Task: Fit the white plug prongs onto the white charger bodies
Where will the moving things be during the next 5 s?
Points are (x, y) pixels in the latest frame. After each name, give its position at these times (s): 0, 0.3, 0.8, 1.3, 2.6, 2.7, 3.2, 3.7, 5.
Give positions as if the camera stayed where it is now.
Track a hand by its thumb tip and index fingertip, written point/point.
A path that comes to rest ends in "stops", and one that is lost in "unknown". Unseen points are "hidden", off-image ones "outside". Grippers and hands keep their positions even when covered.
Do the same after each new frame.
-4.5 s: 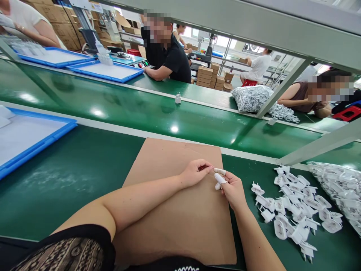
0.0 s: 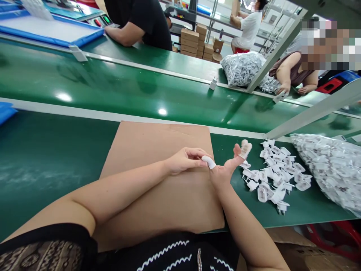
left hand: (207, 165)/(211, 161) (202, 160)/(206, 156) (202, 152)/(206, 153) (198, 141)/(203, 149) (205, 152)/(202, 153) (205, 152)/(201, 153) (206, 154)/(206, 150) (202, 147)/(202, 147) (206, 165)/(207, 158)
right hand: (206, 154)/(245, 143) (206, 154)/(251, 145) (205, 152)/(242, 142) (212, 150)/(217, 142) (208, 153)/(208, 146) (208, 154)/(208, 146) (206, 155)/(207, 145) (206, 153)/(205, 142) (201, 158)/(200, 142)

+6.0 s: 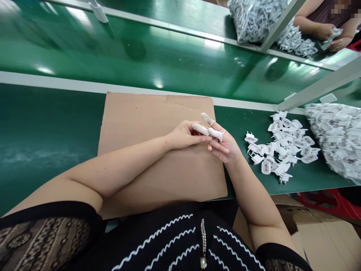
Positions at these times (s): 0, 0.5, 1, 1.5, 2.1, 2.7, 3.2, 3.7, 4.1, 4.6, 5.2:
white plug prong cap: (251, 139) (251, 139) (251, 139) (251, 139) (249, 137) (232, 122) (235, 124) (220, 133) (234, 123) (198, 131) (188, 133)
white charger body: (290, 97) (290, 97) (290, 97) (290, 97) (290, 97) (290, 97) (290, 97) (290, 97) (244, 95) (188, 138) (184, 135)
left hand: (213, 139)/(209, 137) (213, 140)/(213, 134) (210, 135)/(211, 129) (213, 139)/(211, 133) (209, 126)/(206, 116) (202, 122)/(200, 116) (210, 98)/(209, 92) (237, 98)/(223, 86) (225, 102)/(225, 99) (202, 144)/(202, 133) (201, 139)/(198, 138)
right hand: (207, 129)/(202, 115) (212, 120)/(202, 118) (223, 115)/(205, 112) (219, 119)/(199, 119) (248, 134)/(257, 127) (225, 123)/(225, 117) (230, 121)/(232, 110) (216, 133)/(212, 130) (225, 121)/(224, 117) (205, 127)/(203, 121) (204, 131)/(198, 128)

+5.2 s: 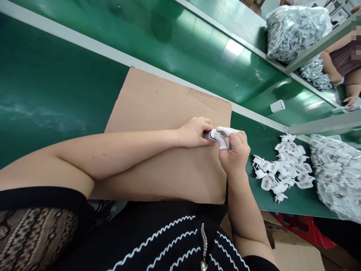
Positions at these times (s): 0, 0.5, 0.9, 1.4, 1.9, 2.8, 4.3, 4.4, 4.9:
white plug prong cap: (215, 134) (217, 136) (233, 147) (202, 53) (198, 37) outside stops
white charger body: (212, 135) (213, 137) (240, 162) (201, 60) (202, 46) (99, 16) stops
white plug prong cap: hidden hidden hidden (260, 156) (243, 134) (243, 133) (223, 143) (226, 148) (228, 153)
white charger body: (277, 106) (277, 106) (277, 106) (277, 106) (277, 106) (288, 106) hidden hidden (256, 158)
left hand: (215, 142)/(212, 140) (216, 142)/(212, 140) (218, 145)/(216, 139) (194, 73)/(191, 67) (194, 52)/(176, 24) (238, 103)/(240, 98) (218, 139)/(233, 133) (220, 142)/(238, 135) (226, 150)/(246, 139)
right hand: (224, 135)/(218, 130) (224, 140)/(215, 136) (223, 142)/(228, 122) (262, 162)/(263, 150) (229, 135)/(239, 126) (241, 130)/(239, 131) (226, 142)/(231, 131) (227, 145)/(234, 134) (231, 149)/(237, 140)

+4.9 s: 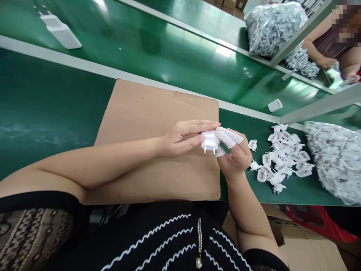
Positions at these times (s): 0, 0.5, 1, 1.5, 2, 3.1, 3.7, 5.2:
white plug prong cap: (209, 145) (199, 150) (221, 135) (220, 135) (217, 134) (214, 144) (180, 59) (72, 16)
white charger body: (209, 138) (203, 147) (214, 141) (213, 142) (213, 142) (213, 143) (176, 65) (52, 22)
white plug prong cap: (253, 145) (253, 145) (253, 145) (253, 145) (253, 145) (253, 145) (252, 143) (234, 129)
white charger body: (275, 105) (275, 105) (275, 105) (275, 105) (275, 105) (275, 105) (275, 105) (214, 132)
left hand: (204, 142)/(222, 129) (214, 143)/(225, 138) (210, 137)/(225, 140) (213, 137)/(226, 143) (213, 138)/(226, 138) (214, 157)/(226, 133) (183, 74)/(178, 67) (211, 142)/(208, 129)
right hand: (214, 142)/(217, 132) (198, 155)/(208, 141) (217, 146)/(224, 135) (213, 148)/(223, 137) (208, 149)/(221, 134) (206, 147)/(213, 137) (249, 145)/(251, 136) (227, 130)/(230, 125)

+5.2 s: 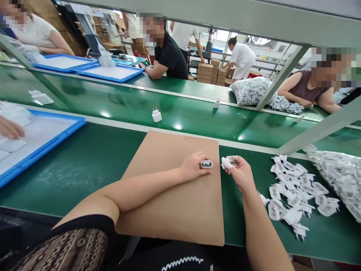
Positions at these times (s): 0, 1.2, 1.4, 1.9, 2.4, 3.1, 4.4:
white plug prong cap: (228, 162) (208, 163) (208, 163) (207, 163) (209, 162) (204, 171) (209, 165)
white charger body: (206, 164) (197, 161) (197, 160) (197, 162) (199, 158) (199, 156) (214, 148)
left hand: (213, 175)/(209, 164) (210, 171)/(206, 170) (209, 171)/(207, 170) (209, 171)/(206, 171) (206, 167)/(212, 162) (206, 166)/(217, 161) (208, 173)/(216, 160)
right hand: (224, 163)/(227, 159) (215, 167)/(208, 165) (216, 167)/(208, 166) (216, 164)/(209, 165) (208, 166)/(210, 159) (211, 171)/(207, 162) (212, 168)/(213, 162)

